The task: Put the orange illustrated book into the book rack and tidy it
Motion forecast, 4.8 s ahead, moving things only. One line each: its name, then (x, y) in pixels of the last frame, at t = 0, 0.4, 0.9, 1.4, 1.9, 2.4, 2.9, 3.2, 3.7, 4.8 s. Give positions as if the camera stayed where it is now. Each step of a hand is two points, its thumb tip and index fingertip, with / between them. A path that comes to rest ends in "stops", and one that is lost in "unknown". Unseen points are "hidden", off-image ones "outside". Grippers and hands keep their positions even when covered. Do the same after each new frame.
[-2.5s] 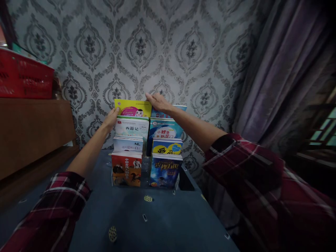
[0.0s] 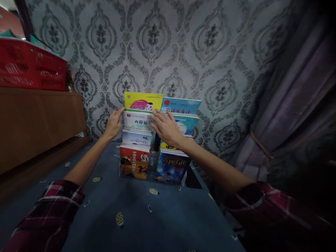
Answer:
left hand: (121, 117)/(125, 108) (118, 120)/(119, 108) (115, 166)/(115, 165) (115, 164)/(114, 164) (119, 133)/(121, 129) (122, 133)/(124, 128) (122, 130)/(124, 129) (120, 128)/(123, 128) (112, 134)/(118, 135) (108, 134)/(120, 130)

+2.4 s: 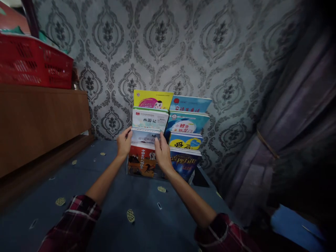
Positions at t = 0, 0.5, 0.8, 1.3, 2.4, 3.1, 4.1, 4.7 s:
left hand: (131, 131)/(132, 126) (131, 129)/(132, 127) (129, 126)/(131, 127) (122, 133)/(126, 134) (116, 132)/(128, 129) (108, 129)/(123, 128) (162, 181)/(164, 192) (157, 189)/(157, 202)
right hand: (155, 139)/(159, 129) (155, 140)/(159, 129) (157, 139)/(160, 129) (161, 154)/(160, 144) (157, 182)/(158, 178) (175, 180)/(172, 173) (196, 181)/(191, 182) (192, 185)/(189, 189)

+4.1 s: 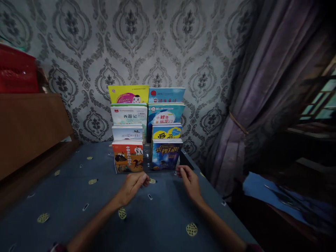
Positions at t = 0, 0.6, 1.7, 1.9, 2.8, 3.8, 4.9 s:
left hand: (146, 173)/(150, 183) (145, 182)/(147, 193) (144, 182)/(146, 193) (144, 182)/(147, 192) (143, 182)/(146, 193) (112, 131)/(114, 127) (113, 126)/(115, 133)
right hand: (179, 167)/(176, 169) (177, 171)/(176, 175) (184, 169)/(189, 163) (180, 168)/(187, 160) (180, 164)/(187, 159) (138, 135)/(142, 127) (134, 132)/(140, 125)

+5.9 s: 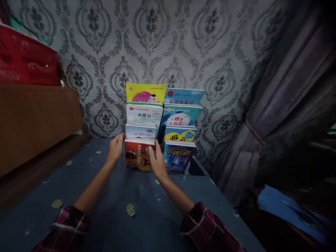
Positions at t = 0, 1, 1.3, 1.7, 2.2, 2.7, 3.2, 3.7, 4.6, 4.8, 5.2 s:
right hand: (150, 146)/(154, 138) (150, 133)/(155, 126) (149, 131)/(154, 123) (148, 131)/(155, 125) (148, 131)/(154, 123) (148, 131)/(154, 124) (147, 132)/(154, 124) (147, 133)/(155, 124) (165, 173)/(168, 183) (178, 178)/(184, 190) (177, 180)/(184, 190)

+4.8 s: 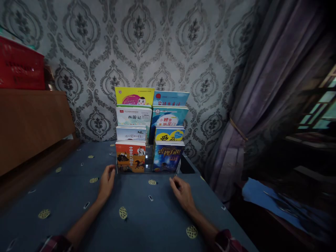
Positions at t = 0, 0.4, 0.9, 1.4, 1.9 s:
left hand: (114, 168)/(116, 167) (119, 174)/(121, 172) stops
right hand: (169, 177)/(175, 188) (169, 179)/(175, 188) (170, 179)/(175, 187) (176, 174)/(181, 183) (180, 172)/(186, 182)

